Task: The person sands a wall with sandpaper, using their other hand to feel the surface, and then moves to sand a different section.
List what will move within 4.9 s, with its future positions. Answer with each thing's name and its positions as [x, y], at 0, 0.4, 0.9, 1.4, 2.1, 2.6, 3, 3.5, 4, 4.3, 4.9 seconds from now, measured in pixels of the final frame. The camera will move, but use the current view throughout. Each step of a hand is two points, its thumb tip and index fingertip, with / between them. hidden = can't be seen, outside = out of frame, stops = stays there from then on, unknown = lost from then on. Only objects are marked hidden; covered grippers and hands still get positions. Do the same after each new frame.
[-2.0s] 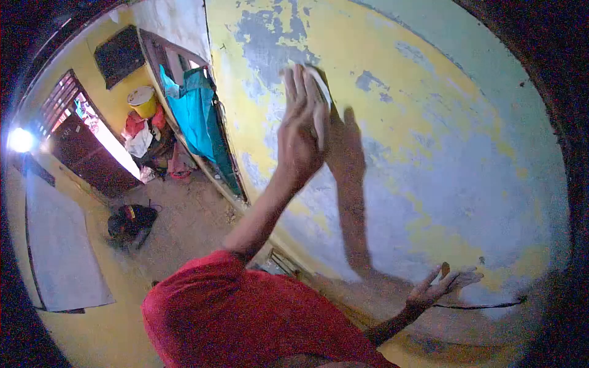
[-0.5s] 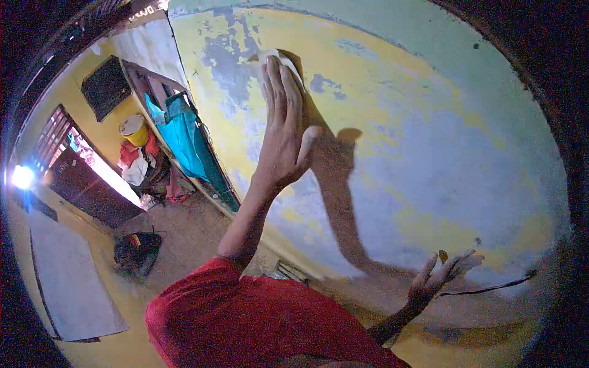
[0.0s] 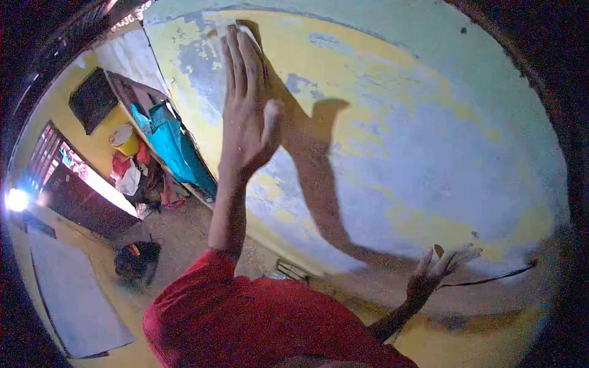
white sandpaper sheet: [237, 41] [247, 49] [263, 51] [223, 23] [235, 22] [226, 23] [242, 29] [221, 29] [272, 39] [304, 57] [362, 71]
left hand: [293, 106]/[246, 34] [303, 114]/[257, 45] [309, 110]/[275, 51] [260, 51]/[234, 13] [268, 49]/[242, 20] [259, 44]/[243, 20] [279, 64]/[256, 33] [246, 48]/[251, 48] [293, 78]/[276, 36] [331, 100]/[334, 52] [387, 145]/[396, 84]

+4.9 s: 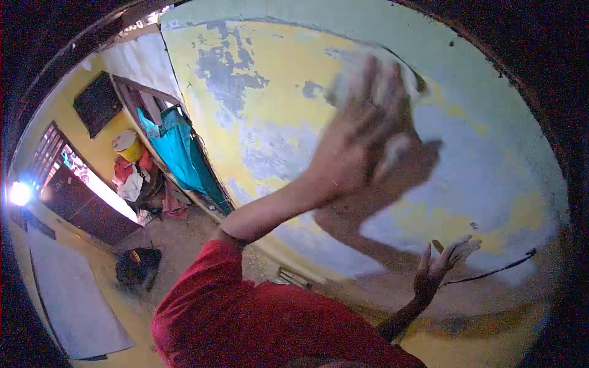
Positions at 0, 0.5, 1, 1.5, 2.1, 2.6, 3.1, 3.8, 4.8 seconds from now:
white sandpaper sheet: [373, 79] [373, 61] [361, 128] [373, 134] [447, 136] [425, 97] [419, 85] [429, 96] [500, 164]
left hand: [393, 141]/[400, 90] [378, 115]/[387, 70] [391, 194]/[377, 138] [332, 170]/[357, 156] [324, 180]/[314, 135] [332, 189]/[322, 152] [327, 193]/[320, 155] [322, 195]/[324, 158] [332, 196]/[318, 157]

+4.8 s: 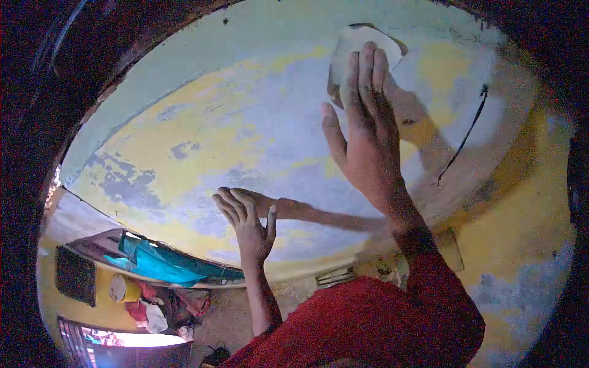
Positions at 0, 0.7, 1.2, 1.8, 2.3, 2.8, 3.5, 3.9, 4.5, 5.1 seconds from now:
white sandpaper sheet: [362, 60] [247, 89] [395, 51] [308, 81] [240, 97] [234, 100] [239, 111] [235, 98] [245, 150] [225, 152]
left hand: [272, 206]/[235, 188] [285, 206]/[235, 189] [288, 206]/[235, 188] [293, 204]/[234, 190] [292, 203]/[233, 188] [291, 204]/[232, 189] [288, 205]/[234, 189] [288, 205]/[234, 189] [287, 208]/[225, 202] [282, 210]/[218, 208]
right hand: [323, 110]/[349, 55] [233, 161]/[228, 100] [349, 91]/[387, 50] [303, 141]/[296, 85] [259, 158]/[231, 111] [262, 157]/[228, 109] [267, 168]/[232, 120] [265, 157]/[231, 110] [277, 181]/[240, 150] [261, 178]/[221, 154]

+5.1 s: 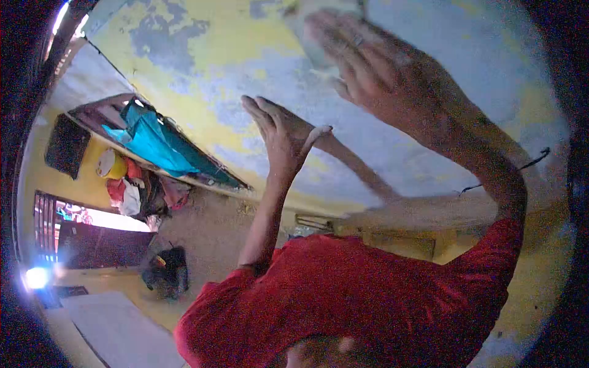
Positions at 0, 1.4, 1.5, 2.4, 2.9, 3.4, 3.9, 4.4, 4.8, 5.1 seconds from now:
white sandpaper sheet: [324, 32] [321, 19] [315, 42] [335, 54] [345, 46] [429, 125] [458, 129] [446, 130] [452, 150] [427, 149]
right hand: [346, 82]/[321, 31] [335, 74]/[321, 15] [345, 89]/[317, 35] [303, 110]/[324, 57] [312, 98]/[333, 47] [387, 136]/[430, 117] [406, 127]/[450, 122] [410, 135]/[443, 127] [408, 148]/[449, 145] [398, 151]/[434, 144]

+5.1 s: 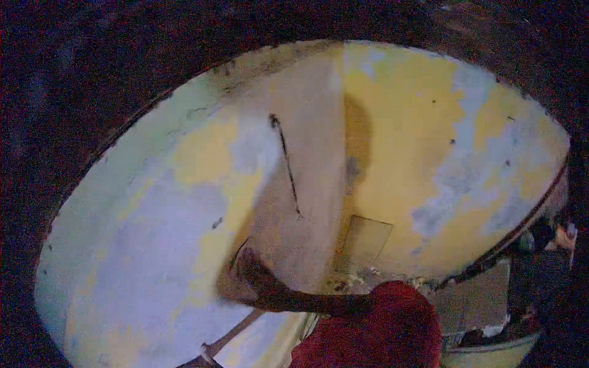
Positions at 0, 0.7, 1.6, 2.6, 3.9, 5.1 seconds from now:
white sandpaper sheet: [241, 259] [245, 244] [248, 218] [225, 249] [241, 274] outside
left hand: [203, 333]/[168, 362] [203, 352]/outside [222, 324]/[199, 327] [220, 317]/[195, 324] [278, 286]/[253, 270] [217, 354]/[204, 359]
right hand: [235, 289]/[238, 250] [236, 290]/[239, 252] [233, 268]/[237, 232] [225, 296]/[217, 257] [267, 310]/[254, 291] [232, 298]/[223, 272]

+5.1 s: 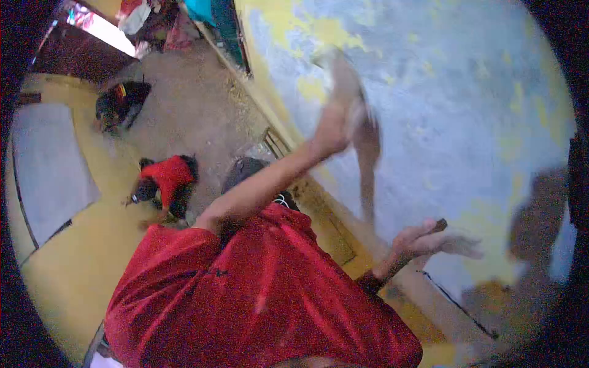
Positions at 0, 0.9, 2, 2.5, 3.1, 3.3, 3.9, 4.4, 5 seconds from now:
white sandpaper sheet: [335, 70] [330, 74] [360, 86] [334, 59] [285, 18] [321, 39] [295, 15] outside outside
left hand: [363, 106]/[355, 73] [352, 103]/[345, 73] [380, 129]/[376, 86] [351, 89]/[354, 88] [289, 20]/[299, 41] [352, 78]/[335, 43] [317, 34]/[322, 37] outside/[292, 11] outside/[292, 17]
right hand: [444, 217]/[472, 232] [434, 204]/[469, 231] [423, 202]/[455, 208] [370, 138]/[371, 122] [376, 142]/[375, 127] [364, 146]/[369, 132] [380, 149]/[375, 127] [387, 149]/[381, 130] [379, 137]/[377, 123]

